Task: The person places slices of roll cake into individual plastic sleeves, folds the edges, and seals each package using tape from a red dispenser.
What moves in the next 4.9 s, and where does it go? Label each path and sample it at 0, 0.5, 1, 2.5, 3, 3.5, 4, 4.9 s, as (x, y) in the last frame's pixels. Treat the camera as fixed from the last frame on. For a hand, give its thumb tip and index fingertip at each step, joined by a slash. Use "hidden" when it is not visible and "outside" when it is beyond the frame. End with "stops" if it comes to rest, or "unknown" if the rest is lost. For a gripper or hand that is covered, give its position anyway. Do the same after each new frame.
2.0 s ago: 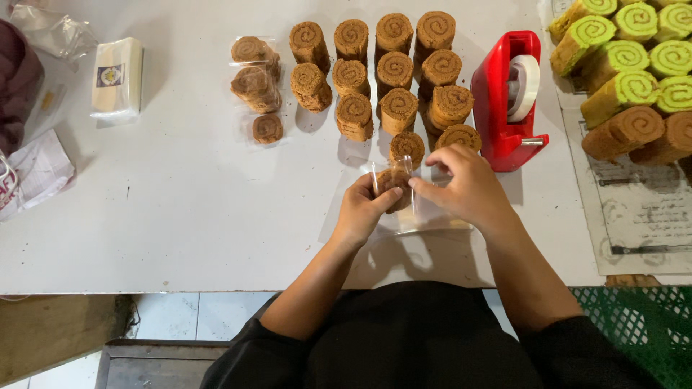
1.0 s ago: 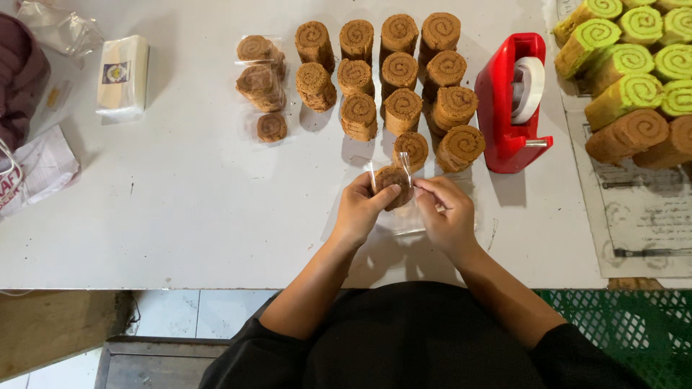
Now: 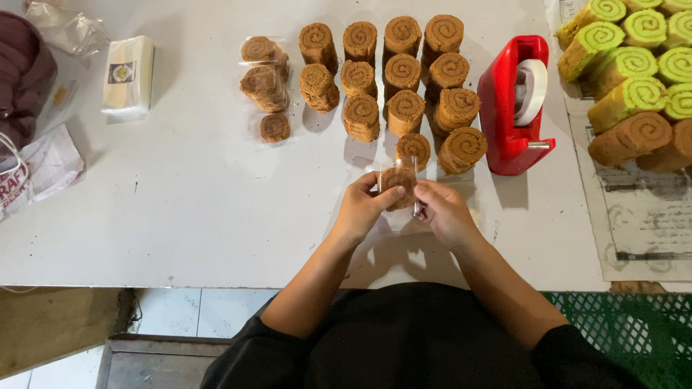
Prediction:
brown cake slice in plastic sleeve: (397, 188) (396, 187) (347, 184) (271, 125) stops
clear plastic sleeve: hidden hidden hidden (395, 198) (395, 199) (382, 192) (369, 200) (326, 183)
left hand: (404, 191)/(395, 184) (394, 184)/(391, 182) (335, 176)/(330, 163) (388, 207)/(381, 195) (388, 208)/(376, 190) (357, 189)/(350, 188) (350, 195)/(355, 186) (347, 195)/(341, 185)
right hand: (417, 185)/(409, 187) (415, 189)/(408, 183) (355, 180)/(354, 173) (405, 199)/(408, 193) (413, 210)/(414, 198) (406, 199)/(400, 183) (400, 157)/(415, 134) (399, 164)/(417, 131)

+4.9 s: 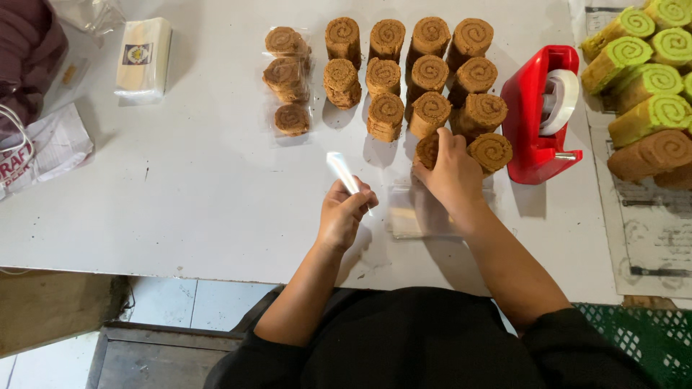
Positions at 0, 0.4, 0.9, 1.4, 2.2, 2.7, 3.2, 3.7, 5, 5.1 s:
brown roll cake slice: (430, 150) (452, 156) (423, 191) (420, 185) (418, 182) (423, 190) (423, 191) (418, 185) (423, 180) (421, 179)
clear plastic sleeve: (348, 180) (375, 172) (414, 191) (414, 188) (424, 175) (425, 190) stops
left hand: (368, 194)/(363, 183) (365, 178)/(364, 165) (411, 172)/(415, 161) (394, 163)/(416, 162) (407, 173)/(414, 162) (412, 184)/(422, 158) (408, 169)/(430, 171) (417, 183)/(415, 152) (420, 181)/(411, 157) (422, 181)/(416, 168)
right hand: (422, 166)/(443, 133) (438, 176)/(469, 128) (430, 212)/(419, 155) (426, 209)/(421, 144) (430, 191)/(432, 176) (436, 189)/(433, 179) (435, 188)/(433, 178) (435, 196)/(432, 171) (434, 182)/(437, 166) (432, 181)/(435, 165)

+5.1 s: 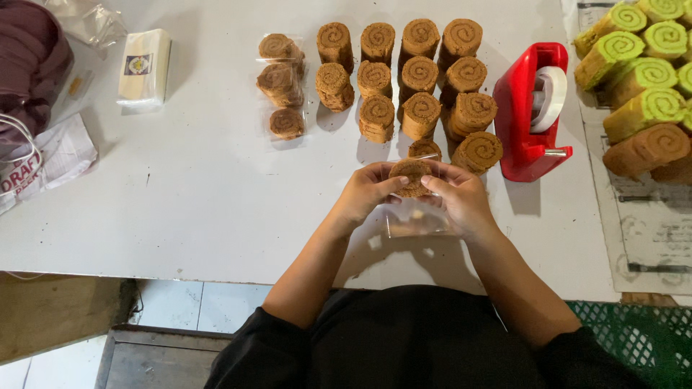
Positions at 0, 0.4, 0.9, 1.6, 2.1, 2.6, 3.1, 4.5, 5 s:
brown roll cake slice: (411, 178) (396, 167) (403, 172) (409, 184) (408, 182) (406, 183) (407, 193) (439, 184) (435, 185)
clear plastic sleeve: (412, 187) (409, 175) (408, 174) (407, 184) (406, 182) (406, 183) (406, 196) (441, 185) (437, 186)
left hand: (410, 179)/(406, 167) (394, 166)/(390, 162) (402, 174)/(399, 165) (402, 182)/(404, 175) (410, 182)/(406, 166) (411, 183)/(407, 168) (411, 190)/(409, 177) (446, 184)/(440, 181) (444, 183)/(438, 178)
right hand: (420, 180)/(424, 163) (443, 185)/(435, 169) (421, 190)/(418, 188) (420, 185)/(426, 181) (417, 181)/(432, 168) (417, 182)/(431, 153) (416, 189)/(418, 169) (563, 141)/(569, 144) (552, 152)/(553, 154)

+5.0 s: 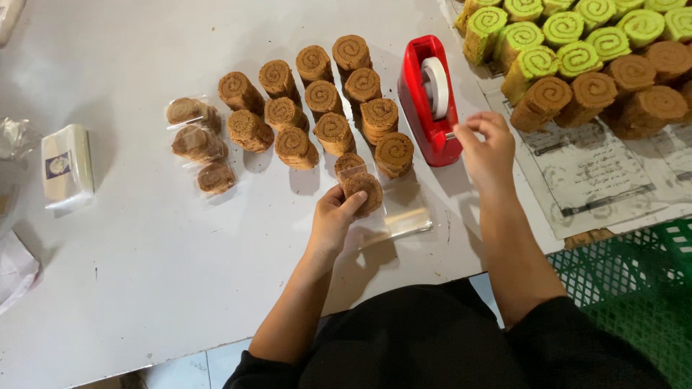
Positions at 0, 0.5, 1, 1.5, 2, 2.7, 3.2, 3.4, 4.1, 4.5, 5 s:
brown roll cake slice: (362, 194) (362, 195) (360, 197) (362, 197) (347, 198) (327, 206) (329, 206) (329, 207) (323, 212) stops
clear plastic sleeve: (364, 194) (363, 195) (361, 197) (362, 197) (350, 195) (328, 205) (330, 205) (330, 207) (329, 210) stops
left hand: (368, 190)/(364, 187) (365, 191)/(363, 189) (362, 193)/(360, 190) (364, 196)/(363, 192) (346, 198)/(342, 198) (333, 205)/(329, 202) (335, 205)/(330, 203) (337, 205)/(331, 198) (332, 209)/(327, 195) stops
right hand: (456, 132)/(459, 133) (456, 149)/(462, 153) (462, 148)/(468, 151) (463, 149)/(467, 151) (423, 165)/(430, 171) (338, 208)/(347, 206) (338, 206)/(353, 201) (336, 207)/(353, 202) (344, 202)/(338, 194) (347, 199)/(341, 193) (341, 201)/(336, 194)

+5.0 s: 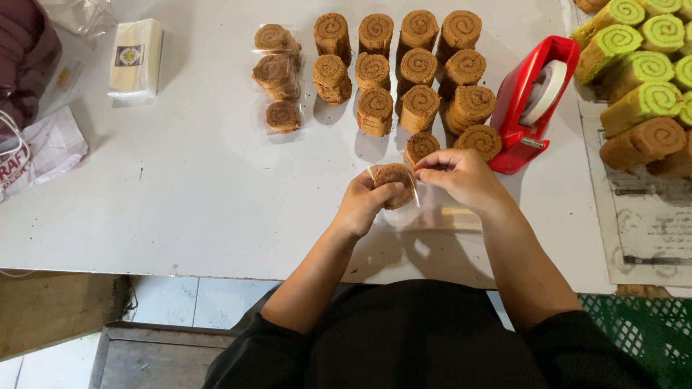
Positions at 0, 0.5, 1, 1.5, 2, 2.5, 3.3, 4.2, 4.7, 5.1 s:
brown roll cake slice: (394, 186) (396, 186) (398, 184) (399, 185) (401, 185) (355, 163) (278, 110) stops
clear plastic sleeve: (396, 188) (397, 190) (400, 187) (400, 185) (401, 185) (355, 163) (279, 112) stops
clear plastic sleeve: hidden hidden hidden hidden hidden hidden hidden (408, 193) (382, 186) (361, 170)
left hand: (403, 186)/(401, 172) (406, 186)/(403, 172) (407, 186)/(403, 172) (411, 186)/(404, 170) (388, 164)/(390, 164) (345, 162)/(333, 156) (263, 119)/(250, 118) (395, 199)/(397, 194) (389, 188)/(388, 183) (355, 181)/(353, 177)
right hand: (418, 178)/(414, 170) (416, 180)/(413, 170) (418, 179)/(427, 166) (418, 185)/(417, 172) (411, 182)/(408, 174) (368, 169)/(381, 154) (306, 119)/(319, 112) (415, 198)/(422, 170) (404, 161)/(410, 145) (404, 149)/(432, 132)

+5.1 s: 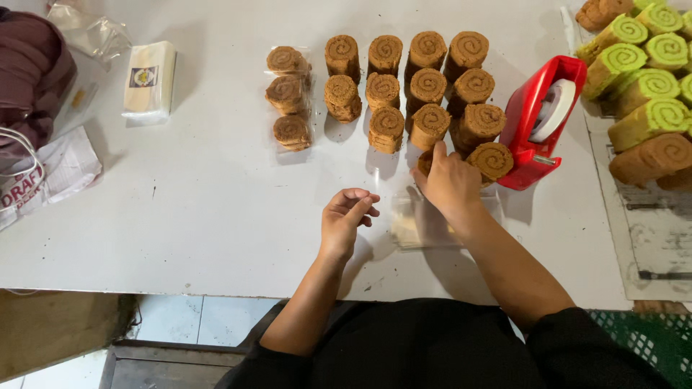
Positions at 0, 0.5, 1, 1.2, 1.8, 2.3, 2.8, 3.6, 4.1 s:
brown roll cake slice: (431, 163) (430, 166) (422, 171) (421, 175) (420, 186) (401, 201) (401, 203) (403, 203) (390, 189)
clear plastic sleeve: (373, 189) (343, 199) (363, 184) (363, 187) (389, 201) (395, 204) (402, 201) (404, 204) (397, 196)
left hand: (368, 200)/(366, 195) (366, 196)/(364, 194) (364, 183)/(362, 178) (366, 188)/(364, 183) (376, 191)/(388, 180) (369, 180)/(398, 182) (381, 190)/(399, 183) (394, 189)/(399, 185) (389, 188)/(391, 174)
right hand: (415, 167)/(441, 150) (418, 178)/(444, 146) (411, 184)/(432, 148) (409, 187)/(430, 152) (418, 202)/(428, 153) (408, 220)/(393, 176) (435, 172)/(444, 145) (427, 205)/(420, 208) (421, 227)/(404, 224)

